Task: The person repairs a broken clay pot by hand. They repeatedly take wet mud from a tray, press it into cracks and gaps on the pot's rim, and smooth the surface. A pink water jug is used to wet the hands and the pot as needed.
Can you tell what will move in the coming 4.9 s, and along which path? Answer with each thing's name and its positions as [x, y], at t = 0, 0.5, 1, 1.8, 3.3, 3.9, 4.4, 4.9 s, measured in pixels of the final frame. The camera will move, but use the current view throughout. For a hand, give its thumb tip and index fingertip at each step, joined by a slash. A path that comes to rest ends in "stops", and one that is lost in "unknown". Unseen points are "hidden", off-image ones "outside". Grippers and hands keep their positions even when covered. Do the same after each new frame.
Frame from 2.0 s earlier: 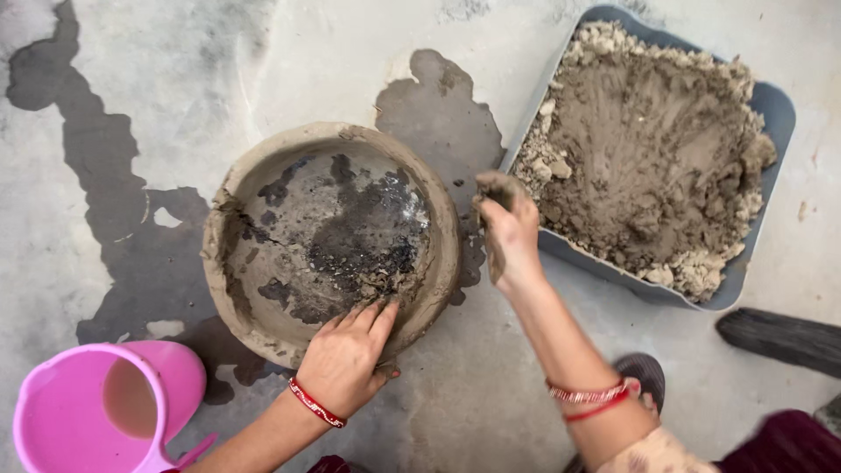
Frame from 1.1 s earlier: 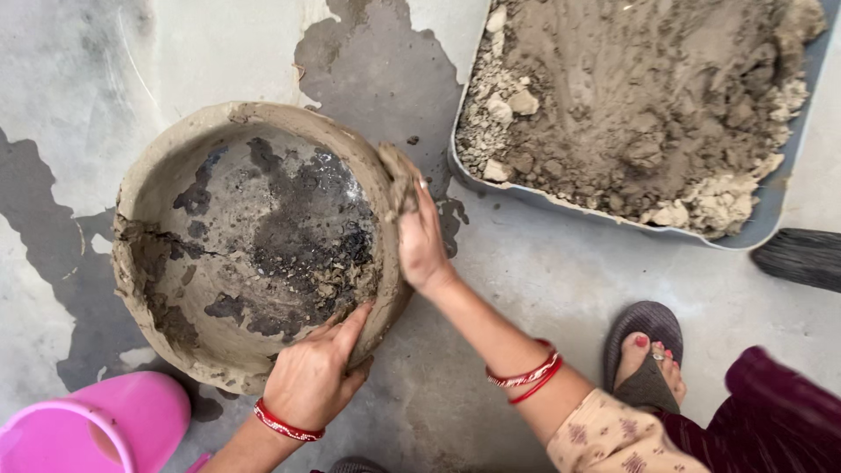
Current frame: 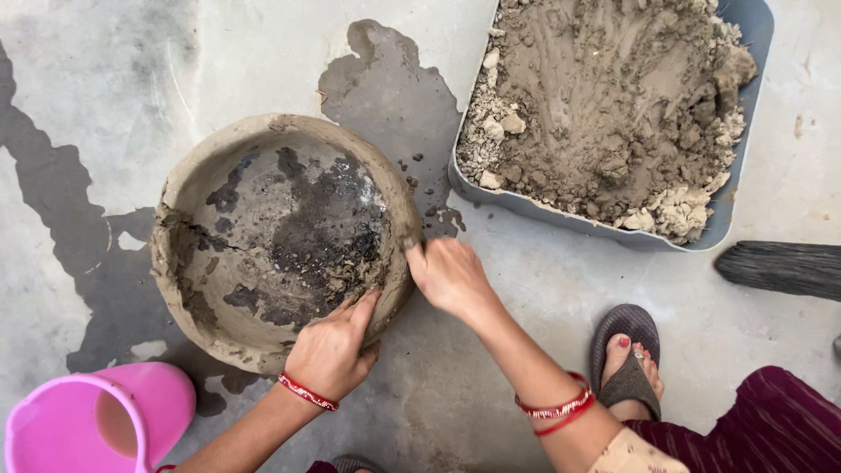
left hand: [369, 353]/[371, 290] [369, 355]/[366, 294] [327, 371]/[349, 311] [303, 380]/[348, 317] [325, 375]/[349, 317] [396, 338]/[385, 283] [393, 327]/[386, 274] [382, 340]/[378, 283]
right hand: [411, 235]/[427, 286] [440, 230]/[428, 240] [452, 195]/[435, 188] [445, 204]/[425, 191] [430, 270]/[419, 264] [448, 224]/[435, 198] [376, 119]/[362, 116] [337, 78]/[330, 116]

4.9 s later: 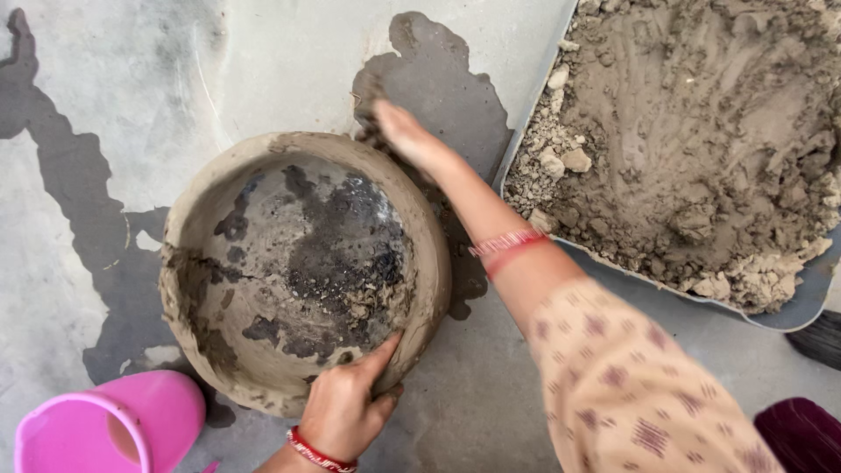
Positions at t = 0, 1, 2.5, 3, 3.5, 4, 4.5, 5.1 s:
round clay pot: [305, 273] [311, 269] [321, 269] [313, 267] [312, 269] [322, 264] [325, 269] [340, 263]
left hand: [393, 399]/[396, 331] [371, 414]/[391, 350] [377, 415]/[396, 354] [373, 415]/[393, 352] [374, 412]/[396, 349] [374, 413]/[398, 350] [386, 407]/[401, 349] [459, 337]/[442, 292]
right hand: [372, 87]/[361, 123] [497, 223]/[457, 186] [434, 111]/[411, 138] [477, 267]/[458, 221] [404, 97]/[408, 137] [427, 326]/[464, 269] [413, 119]/[404, 124] [558, 75]/[562, 67]

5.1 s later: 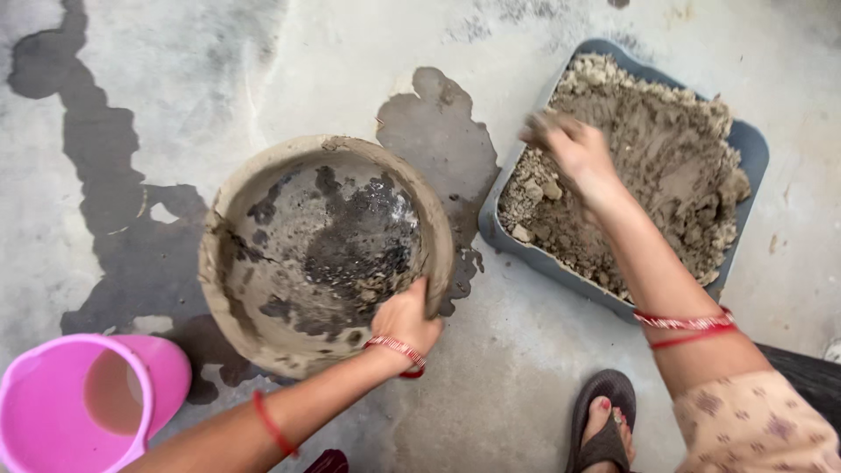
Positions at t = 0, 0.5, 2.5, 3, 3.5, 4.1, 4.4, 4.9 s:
round clay pot: [326, 256] [352, 274] [319, 277] stops
handful of wet mud: hidden hidden [665, 168] [629, 189] [677, 179] [711, 217] [622, 185] [332, 274]
left hand: [436, 319]/[422, 283] [457, 282]/[436, 237] [33, 393]/[31, 376] [29, 389]/[33, 373] [123, 365]/[140, 354] [112, 358]/[112, 359] [74, 357]/[74, 361] [295, 270]/[312, 254]
right hand: [534, 121]/[531, 120] [578, 223]/[599, 199] [646, 181]/[676, 174] [604, 185]/[624, 175] [655, 147]/[650, 154] [736, 181]/[706, 164] [640, 160]/[640, 178] [321, 226]/[314, 239]

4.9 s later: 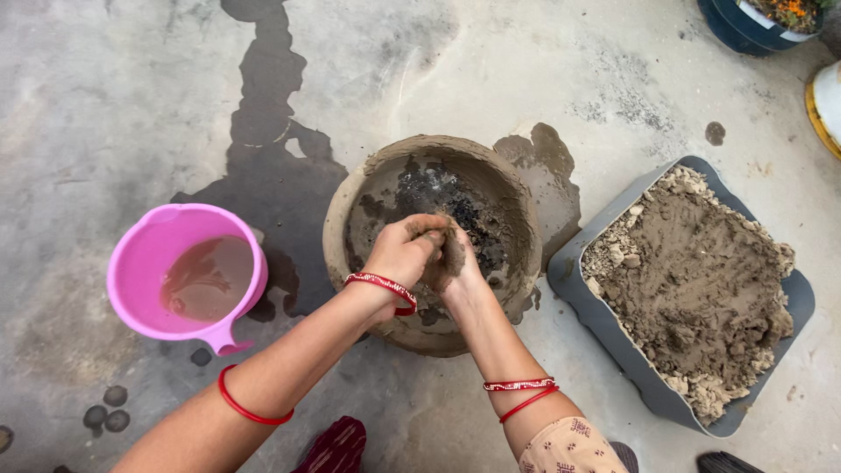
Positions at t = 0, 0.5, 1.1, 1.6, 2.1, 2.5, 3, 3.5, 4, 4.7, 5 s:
handful of wet mud: [445, 250] [476, 196] [434, 177] hidden hidden hidden hidden hidden hidden hidden hidden
left hand: [436, 230]/[448, 224] [445, 145]/[437, 148] [474, 107]/[461, 147] [496, 115]/[484, 155] [547, 140]/[515, 179] [552, 129]/[521, 181] [549, 125]/[522, 179] [546, 126]/[521, 183] [554, 150]/[506, 187] [542, 184]/[501, 185] [436, 127]/[401, 172]
right hand: [442, 210]/[435, 217] [490, 191]/[483, 189] [409, 188]/[451, 177] [445, 224]/[423, 215] [489, 239]/[474, 196] [497, 247]/[486, 209] [504, 288]/[553, 282] [508, 325]/[552, 319] [516, 333]/[558, 326] [508, 344]/[499, 308] [496, 312]/[486, 309]

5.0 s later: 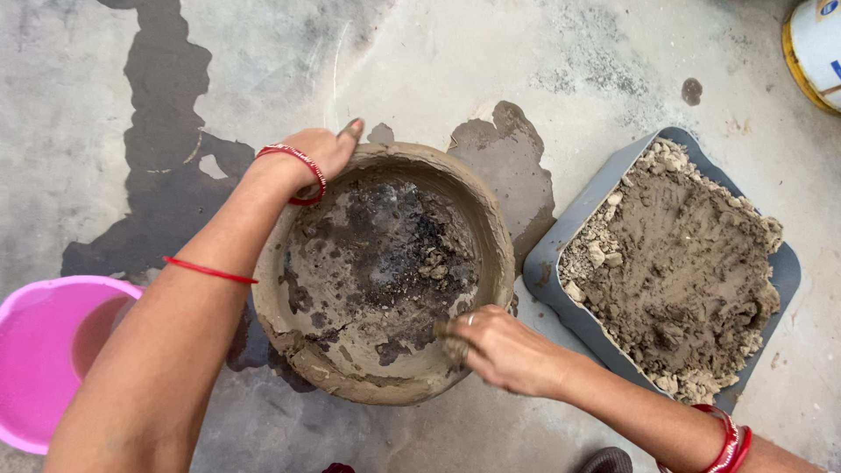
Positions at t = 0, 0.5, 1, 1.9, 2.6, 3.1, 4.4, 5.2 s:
left hand: [365, 121]/[331, 178] [454, 89]/[445, 147] [464, 133]/[445, 148] [488, 179]/[437, 181] [423, 151]/[382, 166] [520, 213]/[467, 216] [496, 213]/[450, 200] [272, 166]/[249, 208]
right hand: [454, 339]/[444, 331] [460, 164]/[449, 143] [475, 168]/[464, 161] [547, 225]/[535, 223] [574, 241]/[549, 226] [582, 251]/[532, 228] [555, 237]/[530, 222] [465, 207]/[465, 188]

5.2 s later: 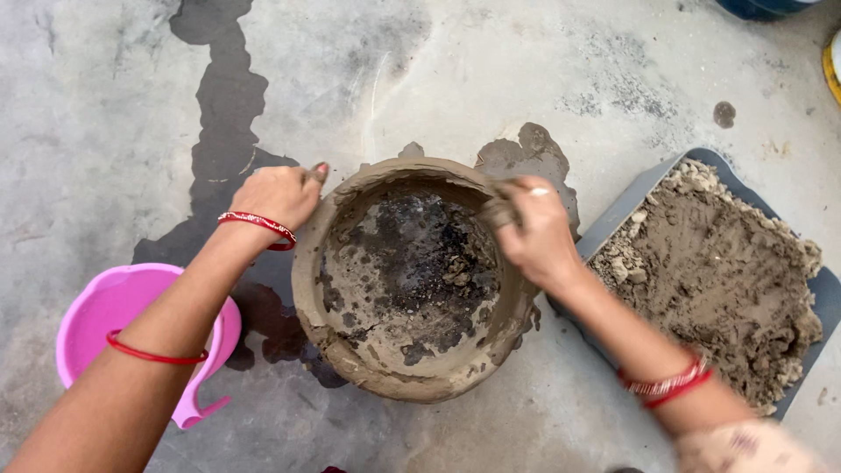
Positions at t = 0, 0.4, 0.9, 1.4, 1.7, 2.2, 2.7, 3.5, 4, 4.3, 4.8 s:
left hand: [323, 168]/[302, 206] [329, 154]/[333, 160] [335, 164]/[338, 160] [375, 176]/[376, 158] [451, 166]/[447, 158] [564, 254]/[519, 229] [471, 209]/[464, 214] [467, 188]/[476, 190] [475, 184]/[489, 190] [507, 193]/[473, 190] [473, 176]/[462, 198]
right hand: [498, 207]/[499, 190] [469, 231]/[501, 205] [509, 295]/[509, 254] [566, 201]/[554, 217] [561, 255]/[553, 247] [560, 236]/[545, 248] [510, 211]/[506, 203] [510, 197]/[505, 189] [500, 205]/[496, 196] [535, 182]/[505, 183] [574, 179]/[502, 172]

